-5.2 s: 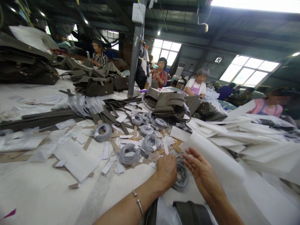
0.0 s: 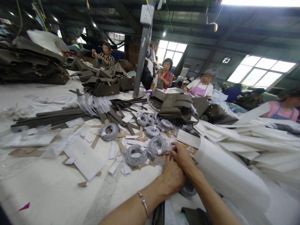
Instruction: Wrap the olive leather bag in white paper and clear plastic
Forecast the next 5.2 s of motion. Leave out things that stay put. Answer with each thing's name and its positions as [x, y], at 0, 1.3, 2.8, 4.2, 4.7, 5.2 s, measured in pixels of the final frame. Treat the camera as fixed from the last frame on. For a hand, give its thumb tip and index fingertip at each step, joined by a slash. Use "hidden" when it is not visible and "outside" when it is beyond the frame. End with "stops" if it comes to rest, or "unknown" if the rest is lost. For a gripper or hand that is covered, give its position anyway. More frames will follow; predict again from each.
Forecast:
large white wrapping sheet: [232, 175] [245, 180] outside stops
left hand: [185, 174]/[187, 163] [184, 174]/[184, 170] [183, 174]/[183, 167] unknown
right hand: [174, 151]/[171, 144] [191, 142]/[190, 142] [172, 150]/[172, 148] [153, 137]/[152, 138] [132, 138]/[130, 140] [151, 121]/[151, 123]

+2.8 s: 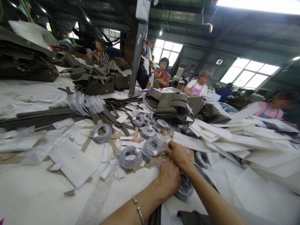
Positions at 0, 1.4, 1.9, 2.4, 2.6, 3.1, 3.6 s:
white adhesive paper strip: hidden hidden hidden [145, 128] [179, 142] [189, 171] [190, 164]
right hand: [168, 151]/[168, 149] [149, 138]/[148, 139] [127, 139]/[125, 141] [146, 122]/[147, 123] [180, 135]/[179, 134] [194, 159]/[189, 160] [191, 160]/[185, 154]

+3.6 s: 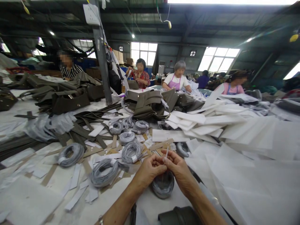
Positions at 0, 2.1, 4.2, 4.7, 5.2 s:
white adhesive paper strip: [165, 161] [160, 170] hidden hidden [156, 165]

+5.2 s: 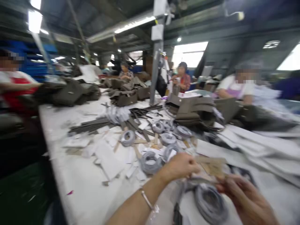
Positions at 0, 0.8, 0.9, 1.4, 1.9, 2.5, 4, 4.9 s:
coiled strap in clear plastic: [210, 202] [210, 202] [210, 202] [210, 202] [212, 210] [209, 187] [210, 180] [206, 185]
white adhesive paper strip: [206, 179] [236, 181] [238, 183] [232, 182] [250, 182] [239, 195] hidden hidden
left hand: [197, 170]/[195, 172] [202, 190]/[203, 185] [204, 192]/[203, 186] [197, 175]/[196, 178] [201, 196]/[204, 186] [197, 183]/[201, 177] [201, 185]/[209, 174] [205, 181]/[208, 171]

